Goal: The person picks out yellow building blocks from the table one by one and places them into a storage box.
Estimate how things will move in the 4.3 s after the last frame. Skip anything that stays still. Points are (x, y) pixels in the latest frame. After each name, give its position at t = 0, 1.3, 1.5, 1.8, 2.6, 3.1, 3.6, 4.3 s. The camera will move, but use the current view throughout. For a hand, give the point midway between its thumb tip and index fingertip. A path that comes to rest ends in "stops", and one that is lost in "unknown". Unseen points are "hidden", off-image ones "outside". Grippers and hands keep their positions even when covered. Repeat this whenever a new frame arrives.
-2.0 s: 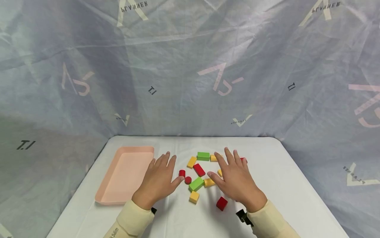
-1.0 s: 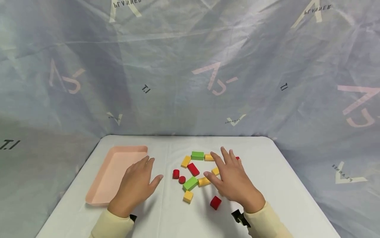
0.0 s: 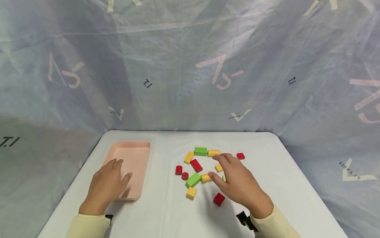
pink plastic tray: (124, 169) (124, 169) (124, 169) (123, 169) (126, 171) (130, 172) (138, 176) (145, 181)
left hand: (125, 168) (103, 176) (100, 179) (96, 184) (97, 182) (101, 185) (108, 188) (118, 192)
right hand: (212, 168) (215, 185) (214, 185) (214, 183) (215, 185) (213, 189) (213, 192) (213, 195)

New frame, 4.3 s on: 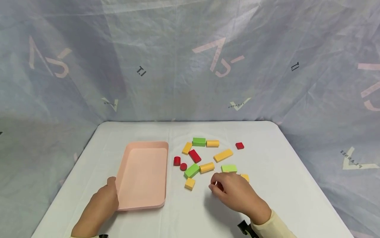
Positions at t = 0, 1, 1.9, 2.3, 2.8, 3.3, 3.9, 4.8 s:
right hand: (212, 188) (209, 191) (201, 191) (198, 190) (194, 186) (193, 182) (193, 182) (190, 185)

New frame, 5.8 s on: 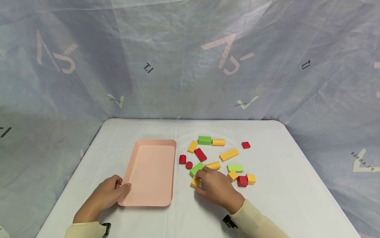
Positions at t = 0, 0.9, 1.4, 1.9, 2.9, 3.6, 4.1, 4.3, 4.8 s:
yellow cube block: (195, 182) (195, 182) (195, 182) (193, 182) (191, 178) (187, 179) (184, 179) (183, 178) (180, 179)
right hand: (197, 185) (196, 184) (196, 184) (194, 183) (191, 178) (187, 179) (185, 179) (183, 178) (181, 179)

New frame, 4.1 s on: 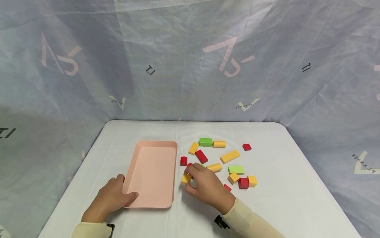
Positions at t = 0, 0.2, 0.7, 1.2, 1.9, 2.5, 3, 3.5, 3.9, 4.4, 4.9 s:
yellow cube block: (186, 180) (184, 180) (182, 180) (181, 180) (176, 181) (170, 181) (169, 182) (170, 181) (169, 182) (168, 182) (163, 181)
left hand: (130, 189) (130, 189) (127, 190) (124, 183) (124, 182) stops
right hand: (186, 180) (185, 180) (182, 180) (182, 180) (177, 181) (171, 181) (170, 182) (171, 182) (170, 182) (168, 184) (164, 183)

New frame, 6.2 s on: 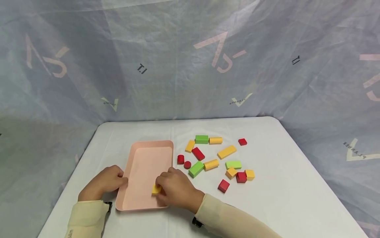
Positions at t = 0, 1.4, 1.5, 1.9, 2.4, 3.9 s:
right hand: (159, 192) (158, 190) (160, 189) (163, 186) (168, 183) (185, 176)

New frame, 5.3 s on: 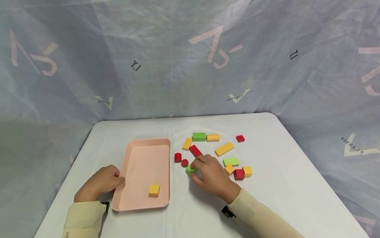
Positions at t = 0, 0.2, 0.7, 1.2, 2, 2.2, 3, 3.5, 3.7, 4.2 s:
right hand: (193, 172) (195, 172) (199, 170) (204, 166) (207, 164) (206, 164) (207, 164) (205, 164) (205, 164) (206, 168)

